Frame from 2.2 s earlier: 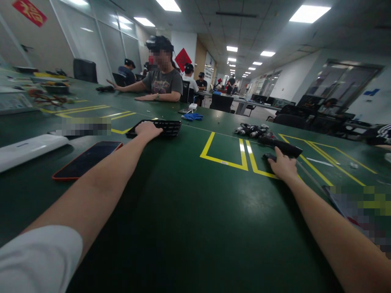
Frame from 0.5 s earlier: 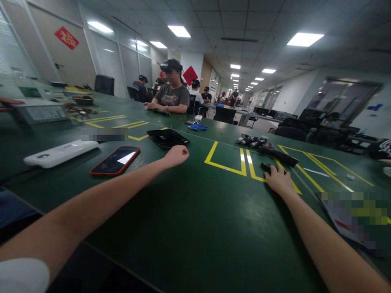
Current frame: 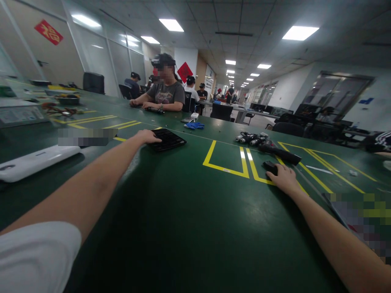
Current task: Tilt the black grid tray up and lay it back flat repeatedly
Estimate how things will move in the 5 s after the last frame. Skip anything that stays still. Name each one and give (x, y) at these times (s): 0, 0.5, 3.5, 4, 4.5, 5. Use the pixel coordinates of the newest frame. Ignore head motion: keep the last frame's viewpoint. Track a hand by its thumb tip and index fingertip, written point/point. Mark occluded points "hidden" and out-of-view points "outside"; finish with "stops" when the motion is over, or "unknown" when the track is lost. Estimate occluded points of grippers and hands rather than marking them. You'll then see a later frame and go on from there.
black grid tray: (165, 140) hidden (225, 176) (220, 166) (162, 143) (159, 143)
small black plastic bracket: (271, 168) (256, 168) hidden hidden (271, 170) (279, 175)
right hand: (268, 170)/(275, 164) (253, 171)/(256, 164) (219, 184)/(215, 163) (220, 179)/(214, 166) (269, 169)/(276, 163) (217, 181)/(216, 170)

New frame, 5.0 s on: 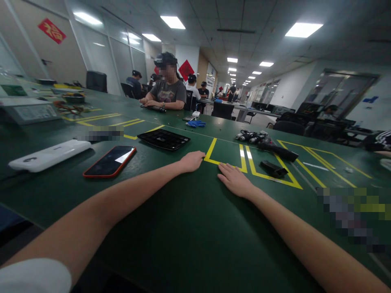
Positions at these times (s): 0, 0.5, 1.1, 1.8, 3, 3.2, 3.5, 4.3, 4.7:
black grid tray: (164, 139) (164, 139) (164, 139) (171, 143) (228, 172) stops
small black plastic bracket: (274, 169) (266, 168) (266, 166) (267, 167) hidden hidden hidden hidden hidden
left hand: (203, 161)/(208, 157) (229, 205)/(233, 196) (197, 155)/(197, 156) (170, 144)/(162, 143) (215, 174)/(212, 166) (215, 175)/(215, 166) (209, 164)/(210, 163) (210, 169)/(210, 169) (212, 167)/(209, 168)
right hand: (217, 175)/(216, 166) (265, 168)/(267, 163) (264, 167)/(266, 163) (265, 168)/(268, 164) (222, 178)/(217, 163) (219, 179)/(210, 166) (221, 177)/(214, 161) (221, 180)/(213, 166) (221, 180)/(214, 165)

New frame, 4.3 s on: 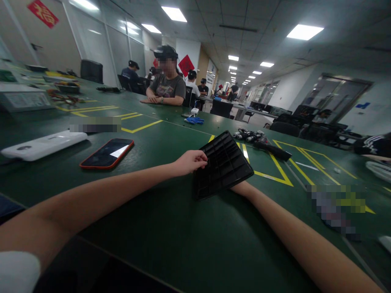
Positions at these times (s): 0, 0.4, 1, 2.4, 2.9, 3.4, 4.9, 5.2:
black grid tray: (223, 164) (223, 165) (223, 166) (162, 130) (157, 132) (157, 132) (171, 136) (206, 144)
small black plastic bracket: hidden hidden hidden (262, 161) (267, 166) (261, 164) (258, 163) (235, 158)
left hand: (207, 164)/(207, 164) (209, 162)/(206, 163) (206, 165)/(208, 163) (168, 131)/(162, 133) (194, 156)/(202, 155) (221, 212)/(230, 204) (176, 138)/(168, 135) (200, 147)/(196, 144)
right hand: (217, 175)/(210, 161) (217, 174)/(210, 160) (217, 173)/(212, 156) (259, 162)/(264, 157) (219, 169)/(219, 159) (256, 162)/(259, 155) (256, 164)/(258, 159) (232, 162)/(234, 155)

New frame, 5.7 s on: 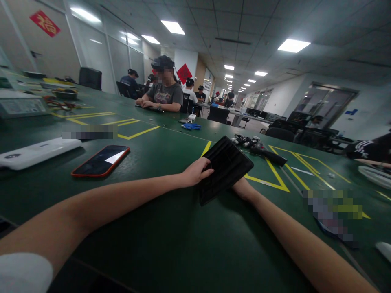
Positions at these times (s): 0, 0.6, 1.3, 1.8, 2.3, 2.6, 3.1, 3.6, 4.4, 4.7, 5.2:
black grid tray: (224, 169) (223, 170) (223, 169) (223, 170) (222, 169) (222, 169) (222, 168) (159, 136) (153, 139) stops
small black plastic bracket: hidden hidden hidden hidden hidden hidden hidden (266, 168) (272, 176) (267, 173) (266, 172)
left hand: (214, 171)/(211, 166) (197, 167)/(200, 166) (203, 170)/(207, 170) (208, 167)/(208, 167) (210, 166)/(204, 171) (203, 162)/(202, 163) (211, 173)/(207, 164) (166, 138)/(158, 138) (214, 179)/(217, 167) (224, 204)/(228, 194) (197, 161)/(196, 161)
right hand: (219, 176)/(216, 162) (218, 179)/(213, 161) (219, 179)/(215, 161) (219, 178)/(215, 161) (220, 178)/(217, 160) (219, 178)/(213, 161) (217, 176)/(213, 162) (264, 168)/(270, 161) (228, 165)/(230, 157) (266, 172)/(271, 170) (265, 172)/(270, 171)

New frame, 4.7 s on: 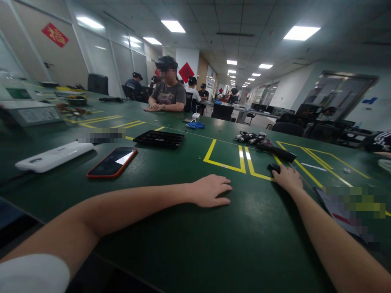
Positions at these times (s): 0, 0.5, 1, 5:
small black plastic bracket: (275, 169) (273, 168) (273, 167) (254, 160)
left hand: (230, 201)/(234, 191) (202, 159)/(201, 159) (168, 134)/(163, 136) unknown
right hand: (273, 168)/(279, 166) (273, 169)/(278, 168) (273, 169)/(278, 167) (251, 162)/(256, 152)

